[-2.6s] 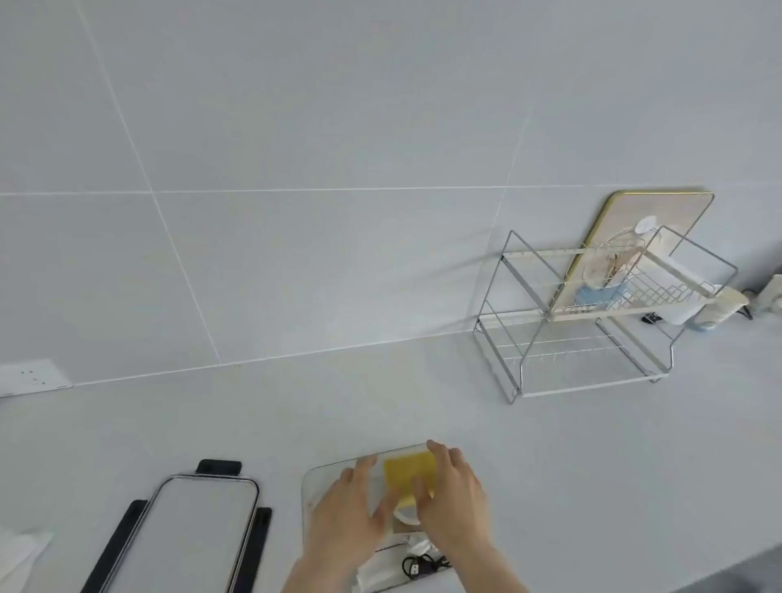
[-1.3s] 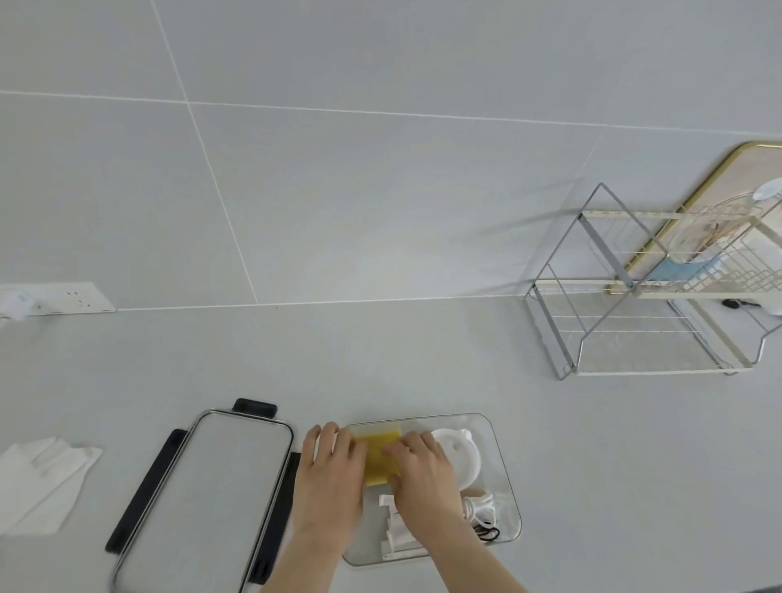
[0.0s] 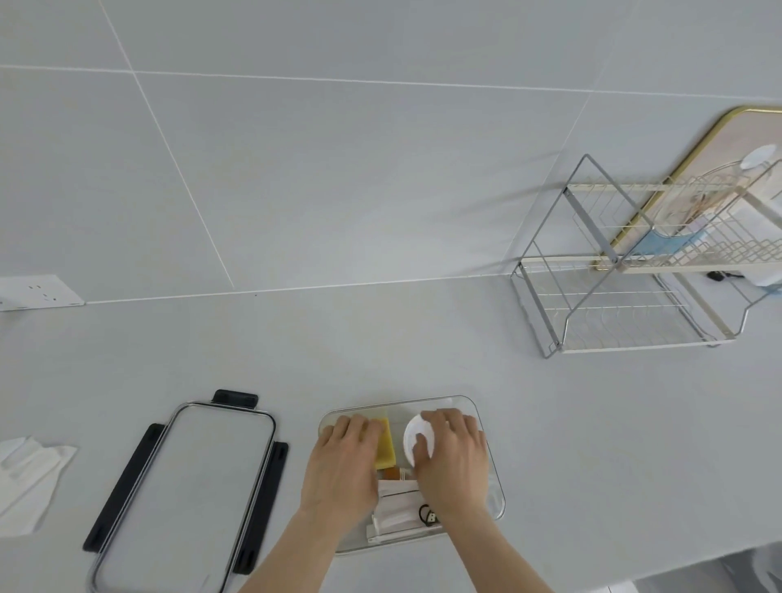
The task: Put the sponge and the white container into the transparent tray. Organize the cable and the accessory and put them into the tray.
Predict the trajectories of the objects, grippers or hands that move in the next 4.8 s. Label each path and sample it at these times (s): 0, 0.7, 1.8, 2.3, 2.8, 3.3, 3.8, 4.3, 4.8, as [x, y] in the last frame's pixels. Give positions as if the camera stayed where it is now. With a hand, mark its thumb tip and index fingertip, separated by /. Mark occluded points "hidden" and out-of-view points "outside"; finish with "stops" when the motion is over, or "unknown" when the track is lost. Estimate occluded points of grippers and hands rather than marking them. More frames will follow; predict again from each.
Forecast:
round white container: [424, 441] [440, 439] [365, 520] [403, 471] [443, 443] [455, 435] [455, 464] stops
left hand: [366, 488]/[378, 443] [424, 443]/[400, 417] [355, 497]/[362, 460] [377, 457]/[372, 427] [412, 495]/[428, 458] [397, 491]/[427, 457] [406, 491]/[415, 471] [372, 489]/[389, 477] [367, 507]/[391, 487]
right hand: [419, 451]/[421, 428] [452, 455]/[450, 418] [383, 486]/[386, 462] [426, 448]/[429, 428] [452, 447]/[444, 426] [450, 492]/[436, 469] [446, 478]/[423, 468] [472, 486]/[440, 461] [475, 495]/[445, 466]

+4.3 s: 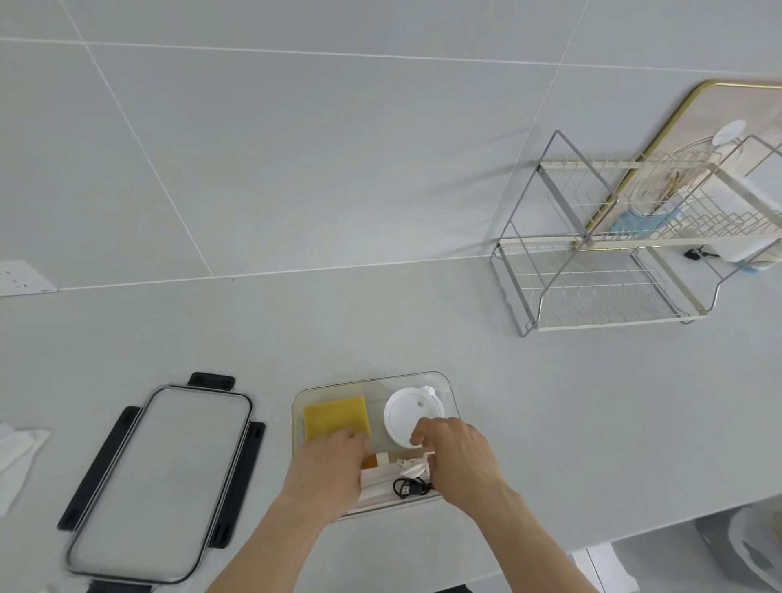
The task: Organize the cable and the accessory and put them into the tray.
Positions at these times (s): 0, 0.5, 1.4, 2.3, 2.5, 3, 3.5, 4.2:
coiled white cable: [414, 468] [414, 468] [412, 468] [379, 461] [362, 463] [338, 482] [350, 462] hidden
left hand: [344, 462]/[363, 451] [341, 480]/[367, 461] [358, 441]/[373, 434] [372, 479]/[375, 458] [351, 471]/[356, 454] [313, 510]/[328, 483] [308, 492]/[333, 472] [363, 485]/[377, 469]
right hand: [443, 457]/[413, 435] [446, 465]/[418, 440] [446, 459]/[421, 443] [409, 450]/[397, 440] [387, 453]/[376, 447] [372, 469]/[354, 470] [406, 456]/[397, 452] [431, 472]/[409, 467]

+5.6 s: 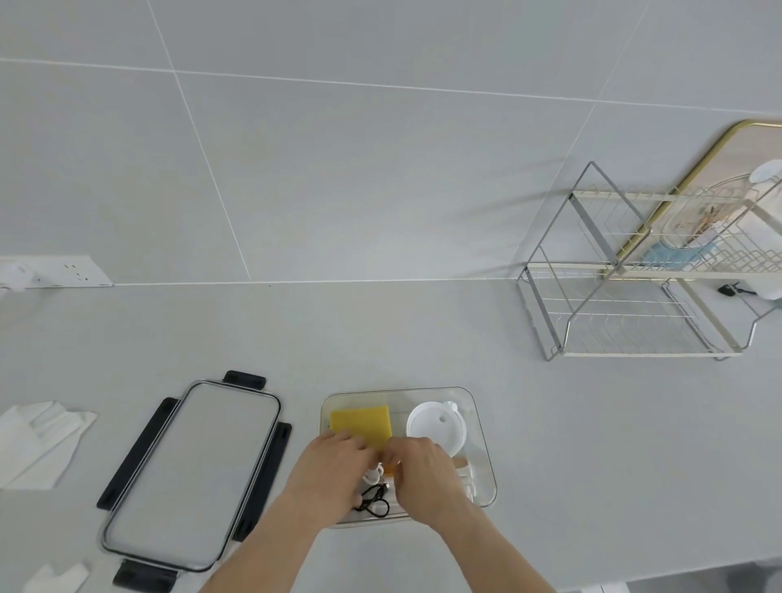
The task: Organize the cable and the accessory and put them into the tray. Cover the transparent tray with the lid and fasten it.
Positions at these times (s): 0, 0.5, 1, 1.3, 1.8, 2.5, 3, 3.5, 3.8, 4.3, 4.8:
clear lid with black clips: [193, 473] [193, 473] [193, 473] [193, 473] [189, 474] [213, 425] [327, 369] [395, 437] [400, 450] [403, 451] [416, 414]
left hand: [355, 499]/[374, 469] [351, 483]/[363, 456] [341, 422]/[334, 419] [206, 409]/[199, 404] [144, 467]/[123, 460] [175, 393]/[182, 394] [356, 389]/[354, 390] [314, 432]/[307, 443] [326, 451]/[310, 445] [328, 457]/[306, 447] [343, 409]/[323, 408]
right hand: [408, 472]/[380, 460] [414, 480]/[394, 454] [387, 423]/[375, 419] [271, 419]/[267, 410] [218, 474]/[263, 448] [236, 426]/[257, 443] [408, 314]/[403, 337] [445, 434]/[462, 410] [481, 437]/[487, 434] [495, 442]/[496, 446] [506, 416]/[501, 413]

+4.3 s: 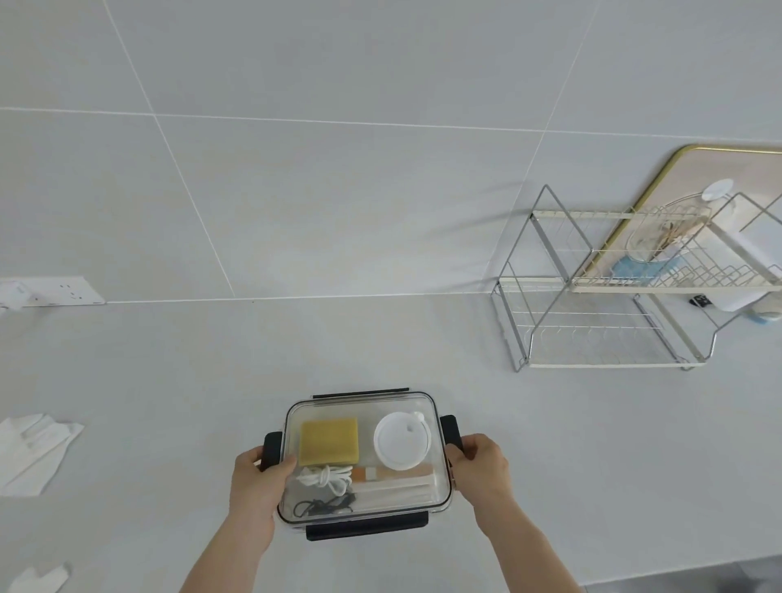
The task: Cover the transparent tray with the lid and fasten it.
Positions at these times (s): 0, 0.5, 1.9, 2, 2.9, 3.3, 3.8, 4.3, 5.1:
clear lid with black clips: [363, 459] [378, 424] [380, 424] [381, 423] [381, 424] [381, 424] [382, 427] [384, 418] [383, 418]
left hand: [295, 465]/[276, 455] [311, 419]/[293, 418] [320, 404]/[297, 387] [321, 402]/[298, 386] [322, 405]/[300, 393] [323, 405]/[300, 393] [326, 407]/[303, 393] [353, 375]/[350, 347] [364, 374]/[362, 352]
right hand: [452, 450]/[453, 453] [466, 425]/[462, 423] [441, 395]/[459, 375] [443, 393]/[462, 377] [463, 383]/[463, 402] [464, 382]/[460, 403] [461, 383]/[446, 402] [373, 483]/[384, 395] [383, 446]/[401, 384]

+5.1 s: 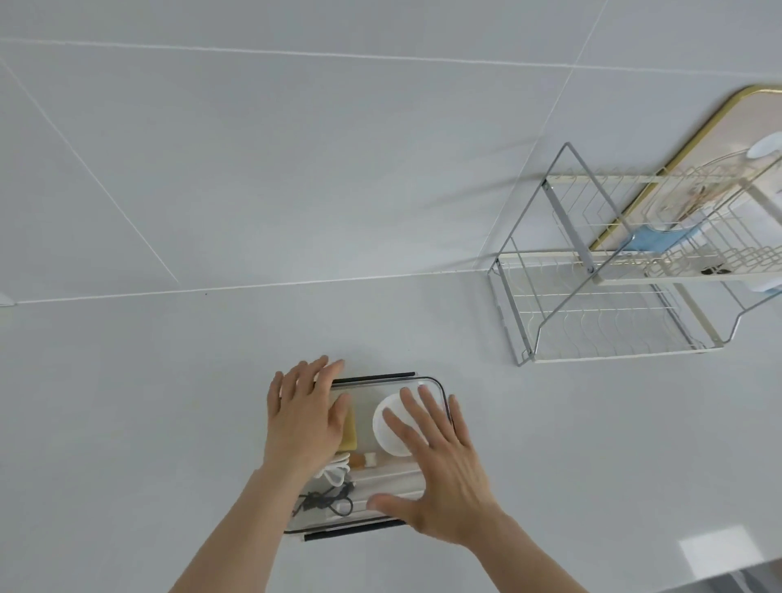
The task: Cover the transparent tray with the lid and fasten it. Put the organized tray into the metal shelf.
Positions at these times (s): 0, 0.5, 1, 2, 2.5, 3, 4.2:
yellow sponge: [348, 429] [348, 429] [323, 292] [571, 396] [683, 327] [643, 286] [606, 250]
round white container: [400, 423] [400, 423] [436, 287] [642, 406] [699, 336] [650, 294] [615, 263]
coiled white cable: [334, 470] [334, 470] [328, 340] [555, 434] [662, 365] [624, 322] hidden
coiled black cable: [326, 500] [326, 500] [321, 374] [615, 377] [707, 378] [665, 328] hidden
clear lid with black clips: [367, 452] [367, 444] [388, 298] [606, 404] [686, 340] [641, 298] [603, 262]
transparent rectangular tray: [367, 456] [367, 446] [387, 308] [594, 413] [671, 349] [628, 307] [590, 270]
left hand: [342, 393]/[339, 363] [322, 438]/[284, 404] [318, 305]/[271, 268] [545, 413]/[520, 360] [651, 345]/[594, 305] [614, 309]/[579, 279] [600, 316]/[591, 277]
right hand: [368, 496]/[388, 408] [422, 435]/[448, 401] [471, 304]/[497, 273] [709, 429]/[719, 412] [763, 342]/[747, 331] [686, 304]/[688, 287] [626, 307]/[628, 263]

